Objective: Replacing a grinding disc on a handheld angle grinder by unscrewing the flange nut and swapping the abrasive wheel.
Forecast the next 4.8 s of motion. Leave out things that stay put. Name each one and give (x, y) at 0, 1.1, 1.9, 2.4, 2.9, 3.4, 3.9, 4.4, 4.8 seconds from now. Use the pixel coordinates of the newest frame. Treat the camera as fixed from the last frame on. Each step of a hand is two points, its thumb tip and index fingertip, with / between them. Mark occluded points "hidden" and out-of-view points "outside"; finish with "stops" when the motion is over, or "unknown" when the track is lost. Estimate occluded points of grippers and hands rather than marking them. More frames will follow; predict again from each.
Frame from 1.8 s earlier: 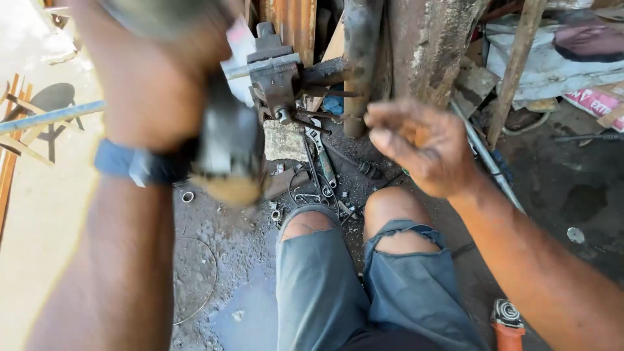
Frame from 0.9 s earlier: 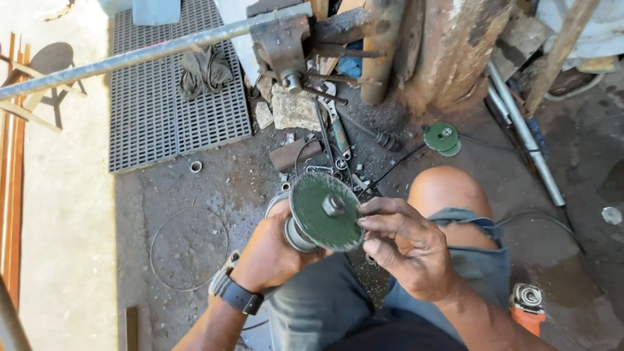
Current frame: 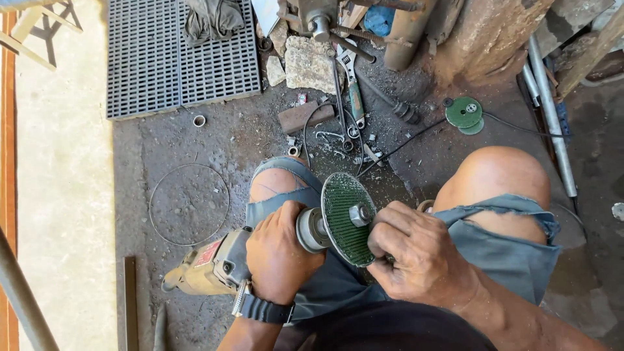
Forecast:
handheld grinder with green disc: (308, 231) (331, 256) (294, 258) (315, 257) (312, 257) (325, 260) (322, 259) (330, 260) (322, 258)
left hand: (318, 232)/(304, 218) (334, 230)/(320, 233) (313, 250)/(301, 241) (337, 255)/(318, 239) (339, 257)/(317, 239) (345, 256)/(326, 241) (346, 263)/(324, 240) (344, 256)/(330, 242) (347, 260)/(327, 241)
right hand: (375, 249)/(384, 254) (401, 274)/(399, 274) (394, 281)/(381, 279) (399, 277)/(397, 277) (404, 274)/(401, 282) (407, 272)/(404, 274) (408, 266)/(408, 279) (409, 274)/(410, 279) (412, 262)/(408, 274)

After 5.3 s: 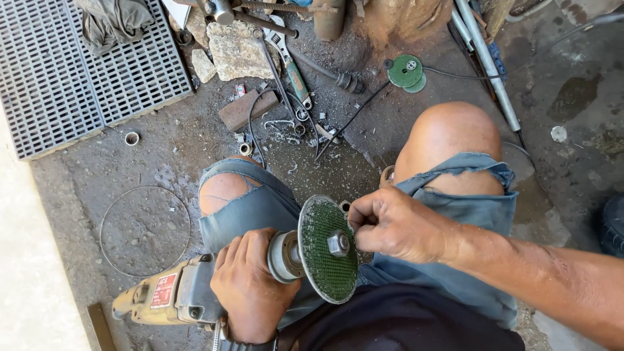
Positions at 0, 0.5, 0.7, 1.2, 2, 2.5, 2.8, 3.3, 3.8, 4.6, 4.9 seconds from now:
handheld grinder with green disc: (281, 257) (284, 258) (259, 261) (265, 263) (266, 259) (253, 261) (254, 260) (271, 257) (289, 258) (278, 263) (284, 259)
left hand: (297, 256)/(277, 238) (292, 259)/(279, 242) (290, 256)/(262, 242) (297, 258)/(268, 243) (297, 259)/(271, 243) (288, 266)/(264, 241) (292, 267)/(267, 240) (298, 252)/(271, 239) (296, 248)/(281, 242) (300, 247)/(276, 246) (294, 240)/(277, 245)
right hand: (354, 243)/(353, 244) (370, 239)/(371, 243) (363, 237)/(357, 242) (356, 255)/(353, 255) (357, 251)/(354, 252) (354, 245)/(361, 254) (354, 266)/(348, 265) (358, 257)/(357, 261) (352, 241)/(350, 251) (362, 251)/(359, 253) (359, 257)/(354, 264)

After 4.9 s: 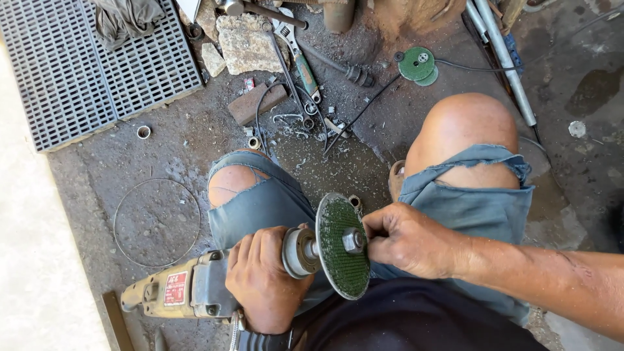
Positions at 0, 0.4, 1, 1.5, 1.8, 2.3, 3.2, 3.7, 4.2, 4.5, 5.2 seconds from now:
handheld grinder with green disc: (294, 253) (289, 256) (298, 255) (276, 260) (282, 258) (292, 259) (257, 272) (268, 269) (275, 267) (271, 269) (294, 263)
left hand: (304, 234)/(287, 238) (311, 242)/(286, 239) (304, 236)/(289, 239) (307, 253)/(279, 242) (310, 255)/(283, 240) (303, 257)/(290, 242) (292, 278)/(271, 251) (303, 275)/(280, 248) (300, 274)/(282, 247) (305, 279)/(282, 250) (299, 263)/(289, 245)
right hand: (370, 252)/(365, 259) (375, 247)/(375, 249) (363, 246)/(363, 252) (370, 236)/(366, 242) (365, 234)/(361, 234) (362, 243)/(367, 243) (364, 237)/(356, 241) (365, 262)/(359, 264) (363, 251)/(366, 260) (366, 238)/(364, 247) (365, 241)/(363, 239)

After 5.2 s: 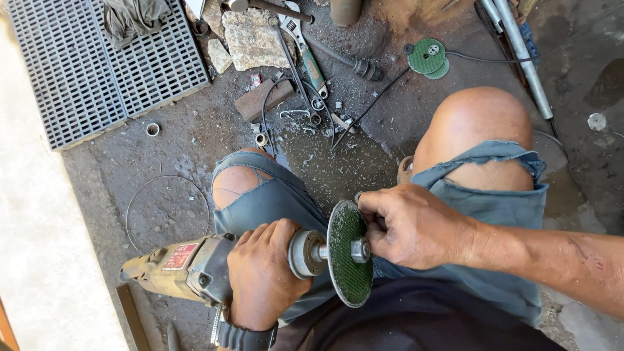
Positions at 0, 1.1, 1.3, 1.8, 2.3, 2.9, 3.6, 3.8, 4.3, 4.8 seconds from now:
handheld grinder with green disc: (301, 254) (276, 262) (287, 261) (295, 261) (264, 273) (283, 267) (302, 265) (303, 263) (273, 272) (281, 270)
left hand: (306, 254)/(296, 237) (314, 273)/(287, 245) (309, 269)/(292, 241) (302, 263)/(293, 242) (299, 279)/(281, 252) (301, 276)/(290, 249) (298, 272)/(296, 248) (296, 272)/(298, 246) (303, 288)/(283, 255) (299, 281)/(291, 251)
right hand: (373, 234)/(371, 231) (372, 256)/(364, 257) (372, 254)/(371, 259) (367, 235)/(373, 229) (379, 216)/(372, 216) (367, 246)/(358, 250) (371, 241)/(371, 233) (371, 238)/(369, 229) (375, 232)/(364, 231) (369, 251)/(361, 252)

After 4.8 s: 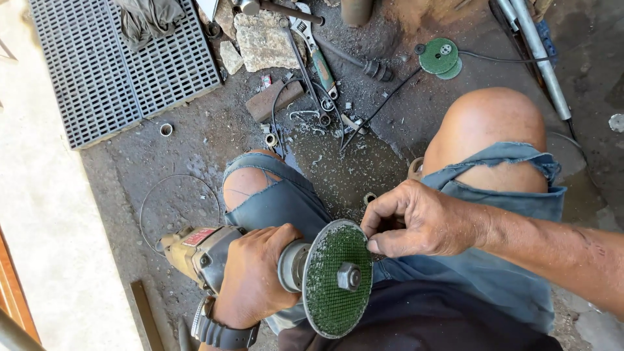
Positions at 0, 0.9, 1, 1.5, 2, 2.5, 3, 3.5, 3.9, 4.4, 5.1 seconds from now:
handheld grinder with green disc: (290, 267) (288, 267) (290, 265) (298, 262) (290, 264) (287, 255) (294, 258) (304, 241) (300, 240) (304, 246) (295, 251)
left hand: (307, 278)/(299, 249) (304, 277)/(298, 250) (303, 277)/(300, 249) (305, 273)/(301, 248) (301, 279)/(301, 253) (301, 271)/(299, 238) (304, 271)/(304, 243) (305, 254)/(305, 229) (307, 255)/(307, 229) (310, 258)/(310, 236) (302, 267)/(303, 242)
right hand: (377, 250)/(370, 251) (383, 261)/(369, 257) (381, 259)/(371, 256) (383, 240)/(385, 239) (375, 232)/(358, 225) (380, 257)/(375, 260) (382, 261)/(359, 251) (385, 255)/(373, 251) (379, 229)/(371, 221) (379, 229)/(370, 227) (387, 243)/(380, 251)

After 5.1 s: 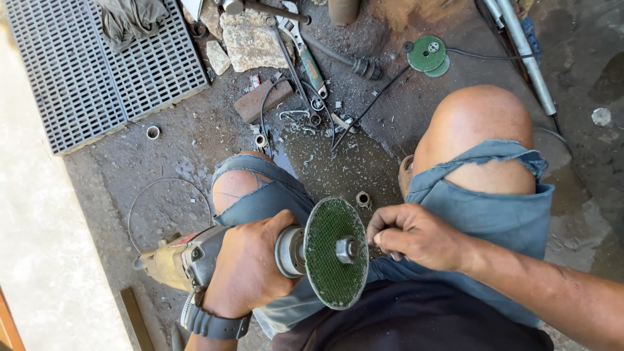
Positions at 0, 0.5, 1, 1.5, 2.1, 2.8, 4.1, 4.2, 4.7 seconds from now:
handheld grinder with green disc: (287, 253) (298, 258) (289, 267) (283, 270) (294, 269) (295, 269) (292, 271) (282, 276) (277, 281)
left hand: (294, 269)/(295, 243) (298, 266)/(298, 245) (293, 275)/(293, 248) (296, 282)/(292, 252) (297, 279)/(295, 251) (297, 280)/(295, 250) (302, 281)/(293, 250) (309, 281)/(288, 252) (312, 285)/(287, 262)
right hand: (379, 241)/(372, 249) (372, 244)/(366, 249) (369, 243)/(370, 247) (374, 251)/(364, 246) (368, 253)/(363, 258) (370, 246)/(361, 249) (372, 236)/(370, 246) (371, 238)/(369, 247) (371, 267)/(354, 256)

